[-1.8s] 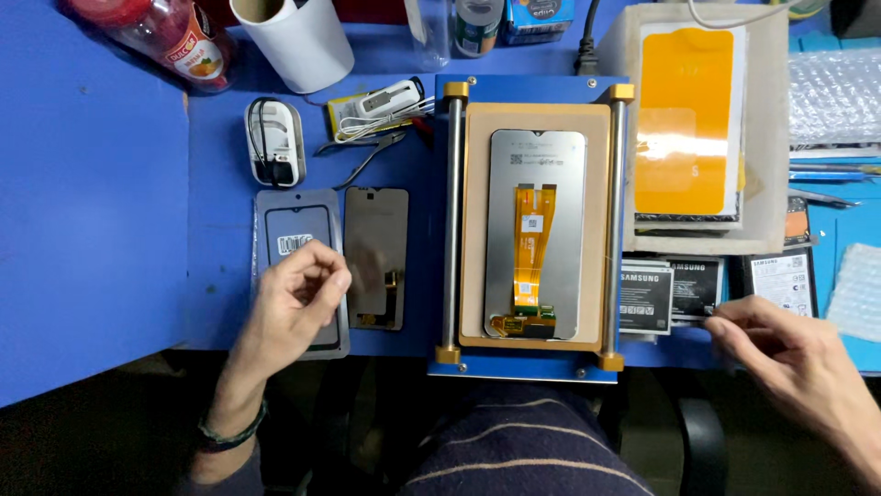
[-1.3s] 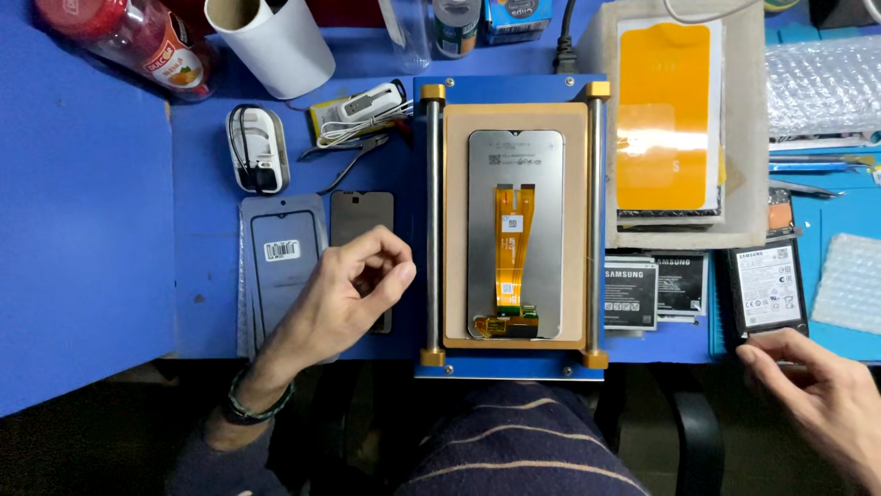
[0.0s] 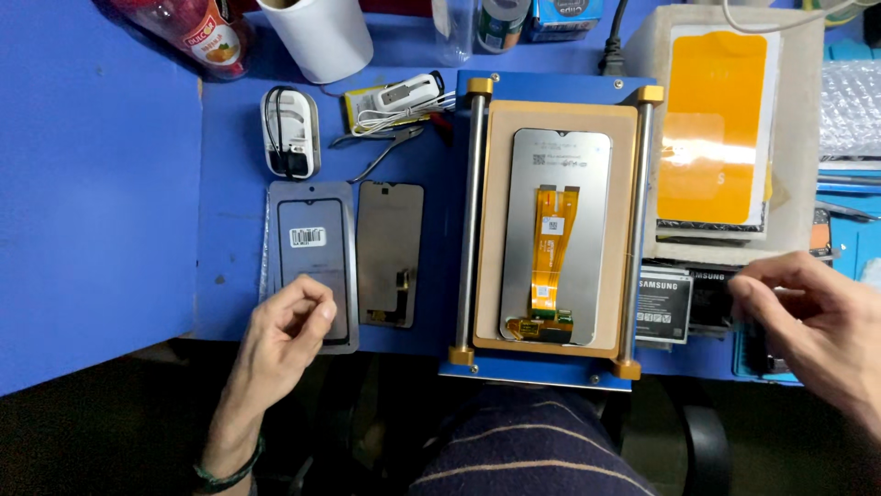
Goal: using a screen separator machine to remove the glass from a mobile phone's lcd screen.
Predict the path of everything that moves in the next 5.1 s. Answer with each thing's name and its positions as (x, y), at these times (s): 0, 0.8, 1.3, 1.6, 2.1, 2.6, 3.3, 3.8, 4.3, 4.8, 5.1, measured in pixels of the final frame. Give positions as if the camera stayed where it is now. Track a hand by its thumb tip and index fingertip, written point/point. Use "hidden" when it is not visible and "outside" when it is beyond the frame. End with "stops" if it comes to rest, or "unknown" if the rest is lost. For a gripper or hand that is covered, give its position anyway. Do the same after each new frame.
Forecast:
thin cutting wire: (628, 256) (632, 259) (629, 282) (620, 289) (612, 291) (610, 291) (625, 275) (630, 270) (631, 267) (625, 287) (622, 301)
left hand: (320, 311)/(320, 327) (236, 307)/(239, 323) (301, 278)/(299, 293) (364, 269)/(359, 280) (428, 272)/(420, 284) (449, 257)/(438, 270) (348, 302)/(344, 321) (273, 322)/(278, 336) (235, 310)/(237, 322) (239, 285)/(243, 299) (310, 272)/(305, 288)
right hand: (724, 278)/(724, 282) (655, 281)/(654, 280) (688, 334)/(684, 333) (718, 375)/(710, 373) (742, 404)/(736, 408) (803, 394)/(794, 402) (746, 312)/(745, 327) (673, 286)/(671, 295) (653, 276)/(657, 284) (661, 322)/(660, 318) (690, 364)/(688, 359)

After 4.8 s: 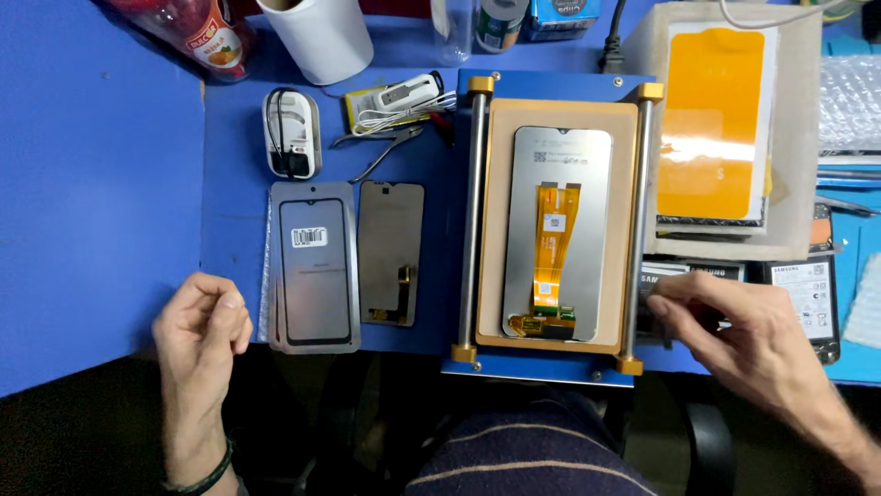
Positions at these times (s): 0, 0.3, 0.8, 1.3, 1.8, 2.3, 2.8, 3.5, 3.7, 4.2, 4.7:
thin cutting wire: (626, 284) (624, 298) (608, 301) (605, 294) (617, 289) (629, 270) (629, 263) (630, 291) (625, 295) (610, 303) (613, 301)
left hand: (241, 286)/(245, 300) (312, 273)/(307, 289) (425, 275)/(418, 287) (453, 268)/(439, 285) (399, 301)/(392, 317) (314, 330)/(314, 351) (255, 334)/(258, 353) (282, 293)/(282, 308) (334, 283)/(328, 299) (430, 275)/(422, 288) (461, 277)/(444, 293)
right hand: (663, 319)/(661, 315) (692, 361)/(690, 356) (725, 413)/(722, 419) (760, 422)/(757, 429) (816, 337)/(812, 384) (709, 285)/(715, 298) (657, 268)/(669, 297) (680, 335)/(678, 348) (698, 358)/(695, 370) (720, 409)/(718, 423) (756, 414)/(756, 429)

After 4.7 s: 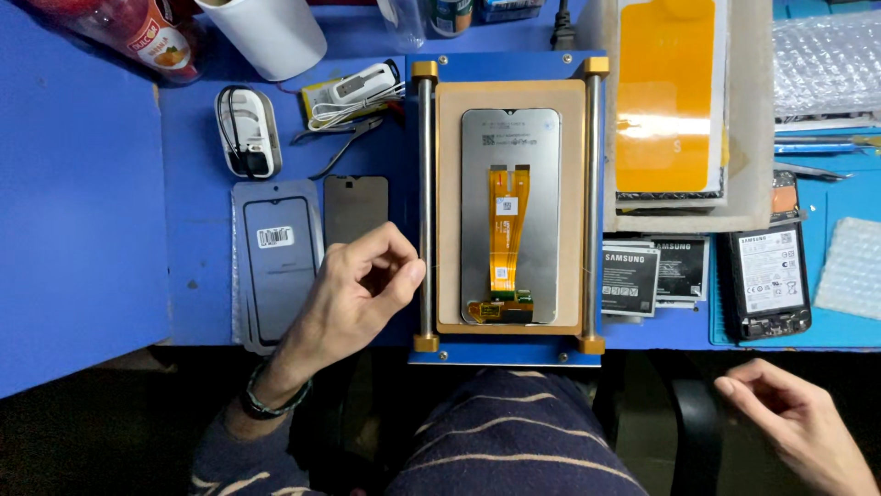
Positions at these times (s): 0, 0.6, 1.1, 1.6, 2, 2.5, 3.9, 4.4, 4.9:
thin cutting wire: (589, 284) (593, 275) (599, 268) (598, 259) (598, 267) (598, 296) (588, 286) (593, 282) (597, 297)
left hand: (426, 269)/(412, 286) (355, 311)/(350, 330) (287, 342)/(285, 363) (240, 341)/(243, 363) (221, 326)/(226, 344) (273, 287)/(272, 309) (404, 285)/(396, 297) (335, 330)/(332, 342) (264, 351)/(263, 373)
right hand: (740, 388)/(741, 403) (741, 297)/(744, 321) (646, 270)/(660, 289) (622, 258)/(631, 277) (625, 285)/(637, 302) (652, 344)/(658, 357) (764, 361)/(764, 379) (742, 302)/(753, 316) (642, 313)/(658, 321)

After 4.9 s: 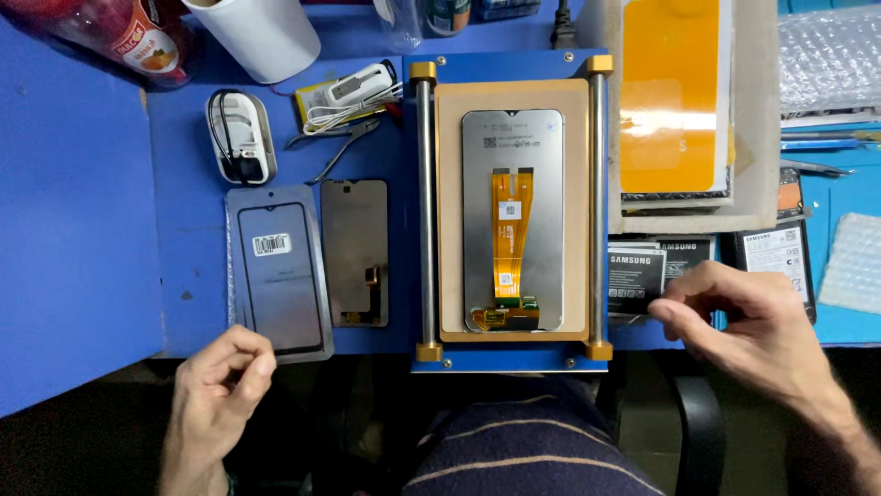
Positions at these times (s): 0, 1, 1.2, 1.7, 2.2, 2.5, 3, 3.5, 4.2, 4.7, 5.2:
left hand: (259, 358)/(258, 380) (209, 335)/(214, 349) (246, 319)/(247, 333) (345, 277)/(343, 290) (414, 284)/(404, 293) (420, 282)/(407, 297) (360, 320)/(355, 331) (285, 358)/(283, 380) (225, 365)/(226, 389) (217, 346)/(221, 366) (319, 307)/(315, 321)
right hand: (644, 311)/(659, 319) (629, 306)/(632, 311) (645, 333)/(648, 340) (676, 379)/(680, 395) (697, 402)/(699, 420) (741, 400)/(739, 412) (765, 316)/(769, 334) (672, 275)/(683, 292) (622, 292)/(628, 308) (639, 333)/(637, 333) (665, 368)/(667, 386)

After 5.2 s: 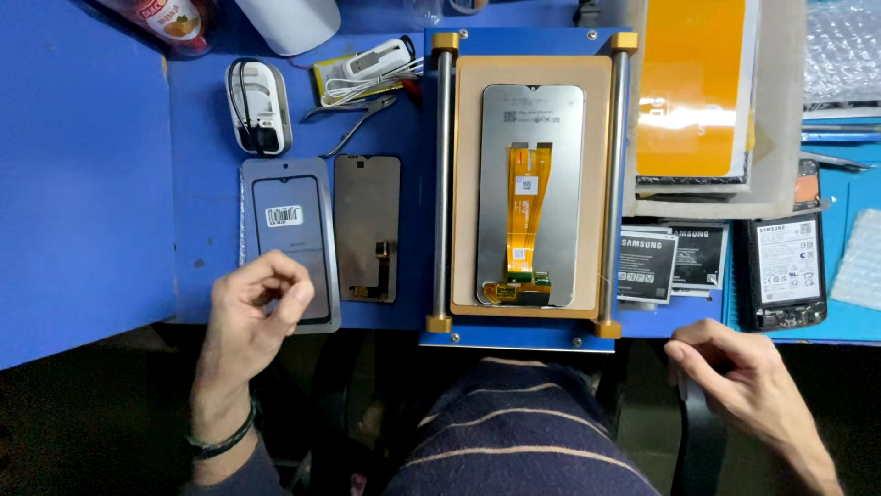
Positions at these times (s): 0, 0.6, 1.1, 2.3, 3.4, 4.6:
thin cutting wire: (603, 292) (602, 287) (603, 278) (615, 271) (612, 290) (602, 283)
left hand: (332, 279)/(328, 293) (417, 272)/(409, 285) (403, 282)/(396, 295) (264, 332)/(266, 347) (312, 282)/(310, 296) (436, 270)/(426, 286)
right hand: (673, 359)/(674, 377) (713, 375)/(711, 377) (807, 341)/(804, 352) (657, 282)/(666, 292) (671, 339)/(674, 352) (758, 372)/(753, 371)

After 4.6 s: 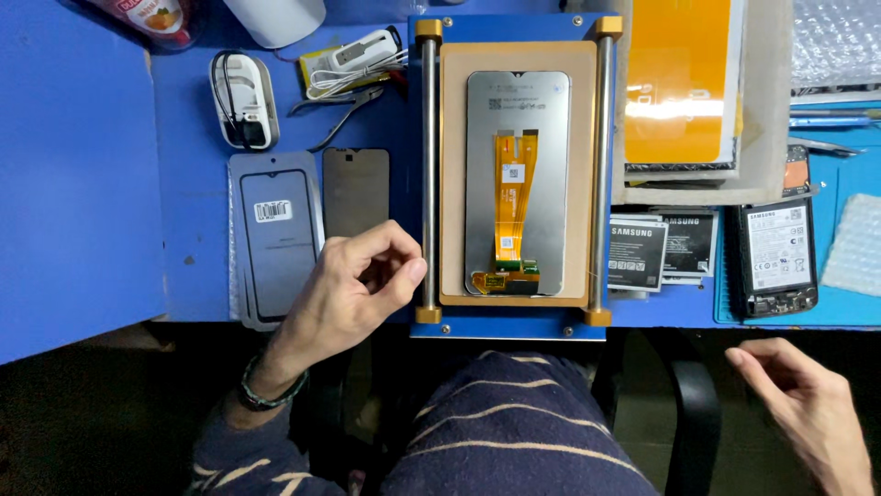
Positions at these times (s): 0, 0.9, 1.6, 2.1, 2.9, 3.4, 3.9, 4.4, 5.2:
thin cutting wire: (595, 276) (603, 274) (605, 275) (601, 282) (599, 293) (592, 295) (591, 286) (599, 286) (604, 282)
left hand: (425, 264)/(415, 280) (297, 321)/(300, 339) (239, 318)/(246, 337) (234, 308)/(239, 323) (358, 281)/(348, 299) (424, 276)/(416, 290) (424, 279)/(413, 296) (368, 303)/(360, 323) (273, 329)/(275, 351)
right hand: (752, 362)/(748, 361) (696, 293)/(702, 305) (641, 281)/(647, 288) (634, 303)/(637, 303) (682, 364)/(679, 371) (700, 373)/(694, 380) (768, 356)/(764, 361) (759, 310)/(761, 320) (652, 285)/(660, 297)

